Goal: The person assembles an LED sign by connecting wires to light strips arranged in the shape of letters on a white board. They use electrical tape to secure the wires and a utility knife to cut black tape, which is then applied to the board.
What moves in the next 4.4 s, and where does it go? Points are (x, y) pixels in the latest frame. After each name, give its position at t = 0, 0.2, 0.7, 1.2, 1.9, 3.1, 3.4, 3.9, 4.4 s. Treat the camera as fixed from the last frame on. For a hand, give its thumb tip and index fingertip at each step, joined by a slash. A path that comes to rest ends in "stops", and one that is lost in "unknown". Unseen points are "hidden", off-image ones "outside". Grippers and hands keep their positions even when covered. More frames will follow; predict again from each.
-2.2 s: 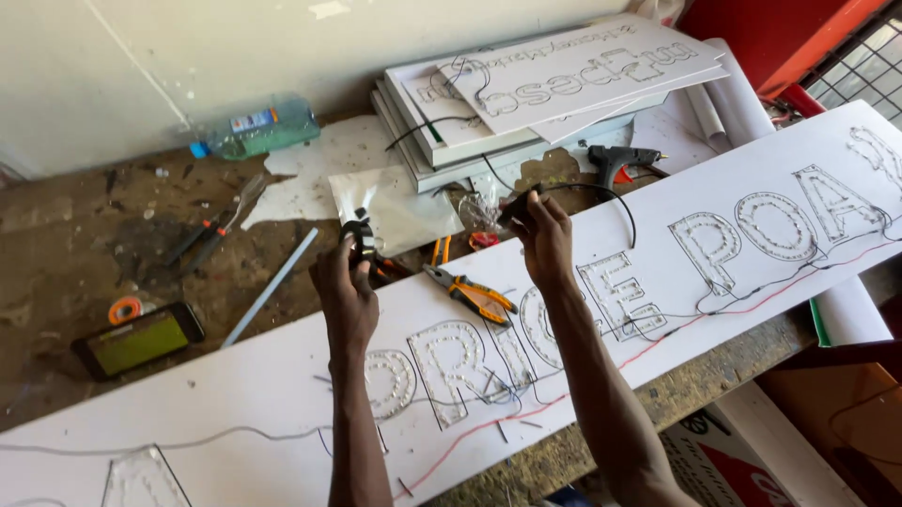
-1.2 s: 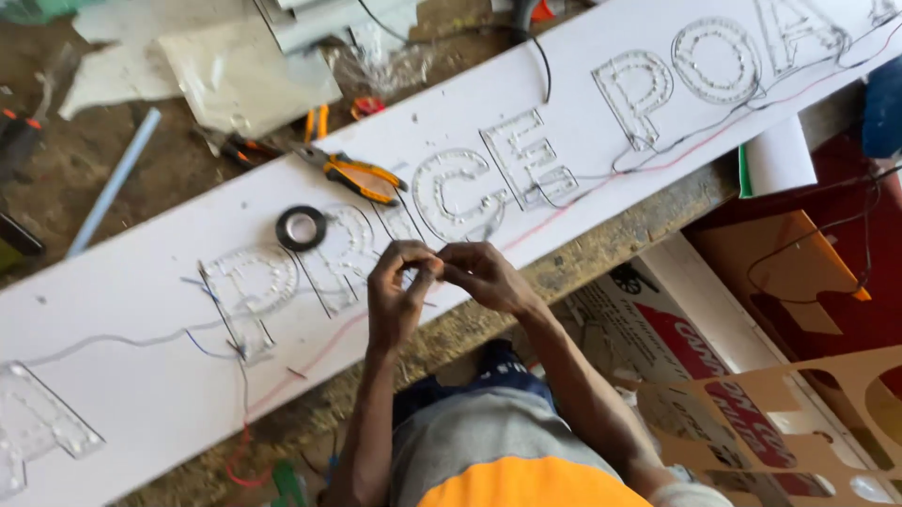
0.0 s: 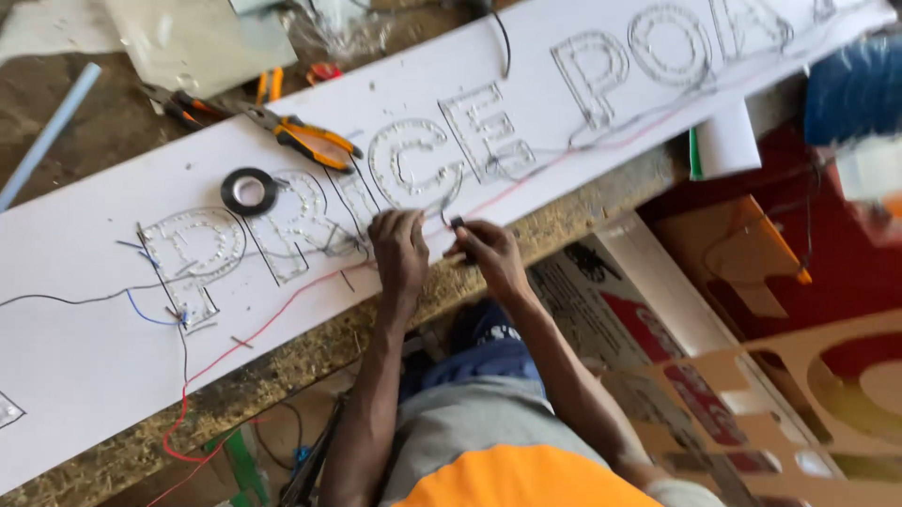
short piece of black tape: (457, 224) (443, 216) (433, 208) (429, 205) (430, 181) (434, 196) (438, 187) (438, 177) (418, 167)
left hand: (418, 217)/(423, 217) (421, 212)/(425, 208) (423, 214)/(426, 213) (423, 208)/(411, 191) (417, 182)/(425, 169) (422, 216)/(434, 208) (422, 207)/(432, 194) (426, 206)/(437, 198) (432, 205)/(442, 200)
right hand: (457, 229)/(454, 228) (442, 221)/(440, 218) (437, 213)/(433, 208) (435, 212)/(429, 207) (435, 185)/(426, 189) (429, 188)/(427, 193) (420, 176)/(425, 188) (444, 162)/(438, 173) (451, 208)/(421, 168)

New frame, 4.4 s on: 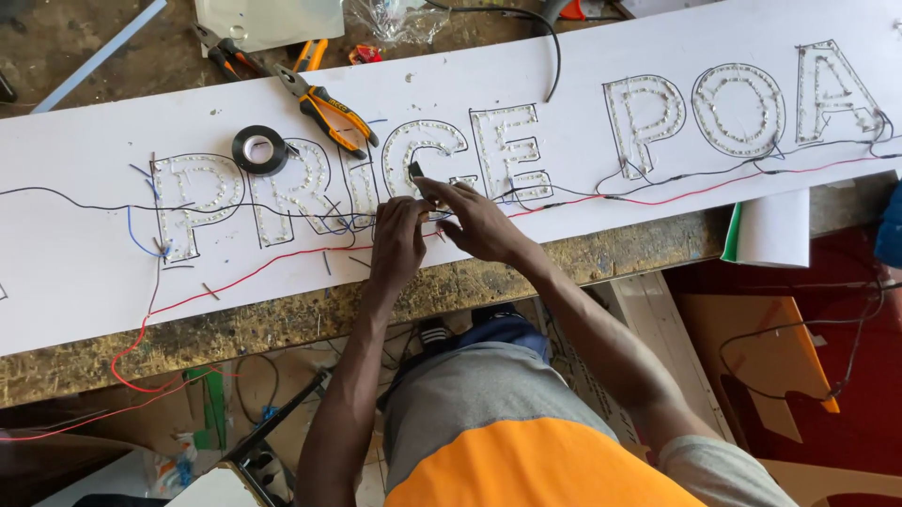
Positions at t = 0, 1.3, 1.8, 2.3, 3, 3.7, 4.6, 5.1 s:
short piece of black tape: (416, 172) (427, 205) (422, 206) (430, 190) (431, 213) (430, 184) (432, 207) (432, 211)
right hand: (439, 222)/(417, 174) (431, 201)/(419, 186) (424, 190)/(423, 191) (435, 182)/(433, 185) (446, 214)/(426, 174) (434, 187)/(426, 183) (430, 200)/(426, 150) (434, 205)/(423, 175)

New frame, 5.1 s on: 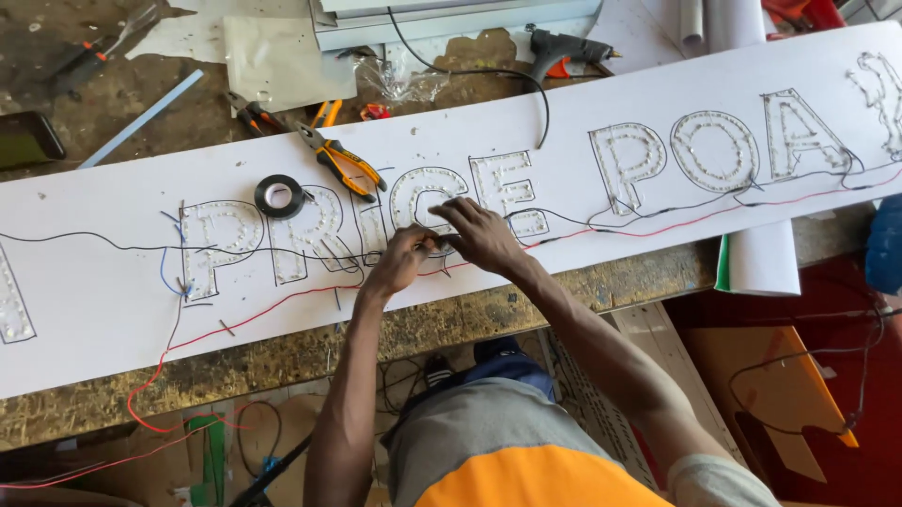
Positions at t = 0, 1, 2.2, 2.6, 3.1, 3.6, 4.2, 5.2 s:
short piece of black tape: (437, 242) (438, 220) (441, 224) (443, 220) (441, 234) (431, 236) (432, 210) (438, 247)
right hand: (439, 236)/(428, 209) (437, 221)/(436, 220) (445, 222)/(440, 220) (439, 220)/(437, 219) (457, 239)/(432, 201) (437, 239)/(434, 235) (434, 219)/(435, 227) (447, 240)/(431, 222)

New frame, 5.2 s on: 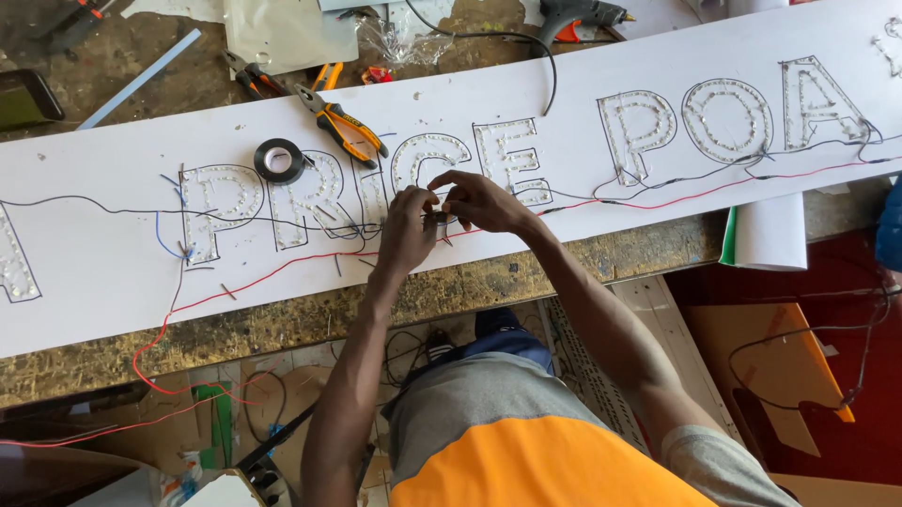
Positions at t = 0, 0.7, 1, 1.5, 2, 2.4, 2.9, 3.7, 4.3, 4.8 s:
short piece of black tape: (438, 215) (425, 190) (430, 197) (442, 222) (441, 219) (435, 212) (428, 214) (433, 215) (436, 216) (429, 207)
left hand: (434, 216)/(438, 207) (430, 190)/(431, 210) (425, 219)/(413, 171) (437, 219)/(448, 211) (438, 220)/(442, 221) (432, 204)/(434, 213) (422, 224)/(395, 172) (428, 218)/(437, 219) (430, 212)/(432, 212) (435, 212)/(427, 205)
right hand: (448, 208)/(431, 189) (439, 213)/(431, 207) (438, 204)/(434, 206) (447, 207)/(459, 214) (451, 217)/(439, 222) (448, 216)/(443, 224) (432, 209)/(436, 209) (441, 218)/(437, 234) (451, 218)/(444, 220) (443, 206)/(444, 210)

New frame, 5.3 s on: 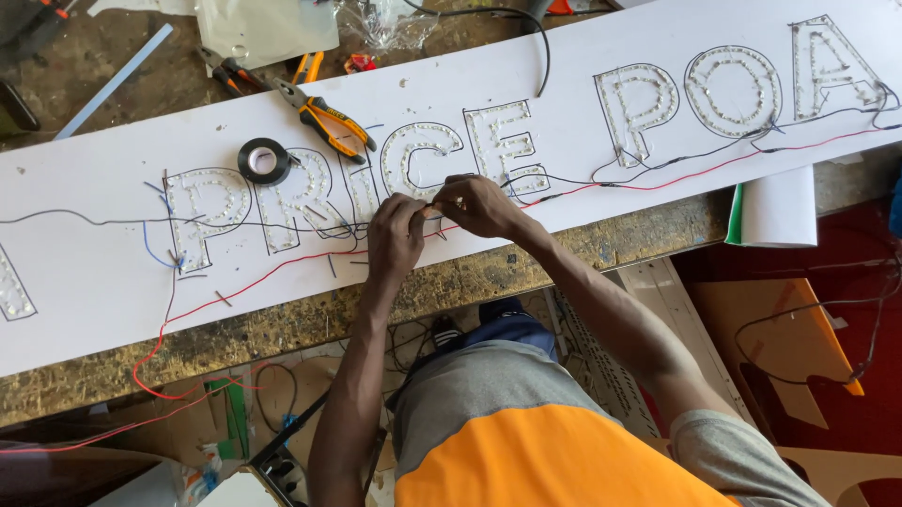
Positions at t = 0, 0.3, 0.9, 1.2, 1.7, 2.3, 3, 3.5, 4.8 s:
black electrical tape roll: (262, 161) (262, 161) (255, 162) (371, 189) (393, 198) (422, 211) (385, 191) (322, 164) (132, 154)
orange and black long-nose pliers: (328, 123) (328, 123) (328, 123) (328, 123) (328, 123) (328, 123) (328, 123) (333, 110) (395, 76)
left hand: (424, 207)/(428, 206) (423, 211)/(425, 213) (287, 182)/(269, 171) (356, 198)/(370, 180) (377, 196)/(373, 192) (364, 190)/(363, 204) (287, 193)/(290, 198) (237, 197)/(236, 203) (55, 142)/(59, 145)
right hand: (438, 204)/(438, 214) (439, 210)/(439, 214) (400, 212)/(390, 205) (382, 191)/(367, 161) (399, 211)/(387, 191) (424, 229)/(418, 203) (378, 195)/(351, 159) (304, 159)/(312, 120) (154, 155)/(134, 105)

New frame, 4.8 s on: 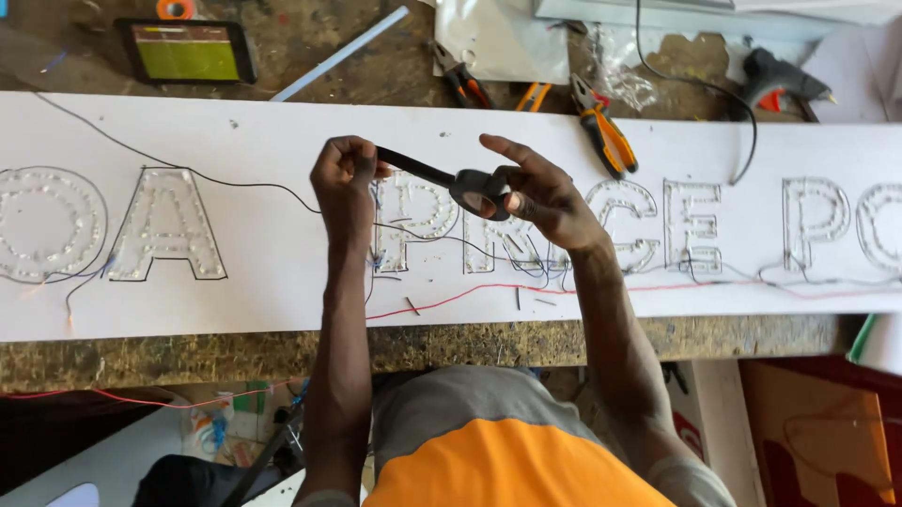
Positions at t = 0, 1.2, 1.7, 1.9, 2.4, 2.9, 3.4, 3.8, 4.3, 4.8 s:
black electrical tape roll: (482, 194) (616, 154) (617, 157) (603, 152) (589, 151) (585, 153) (591, 154) (591, 149) (592, 143) (592, 137)
left hand: (370, 146)/(370, 148) (112, 131)/(120, 141) (244, 137)/(238, 138) (260, 138)/(256, 137) (250, 150)/(208, 140) (341, 160)/(298, 150) (573, 193)/(532, 145) (609, 197)/(587, 153) (592, 200)/(579, 162) (565, 130)/(564, 96)
right hand: (507, 203)/(491, 145) (581, 159)/(605, 141) (595, 158)/(597, 146) (581, 151)/(590, 147) (575, 152)/(580, 146) (568, 151)/(576, 144) (573, 152)/(584, 147) (557, 108)/(557, 98) (527, 99)/(534, 89) (559, 95)/(554, 96)

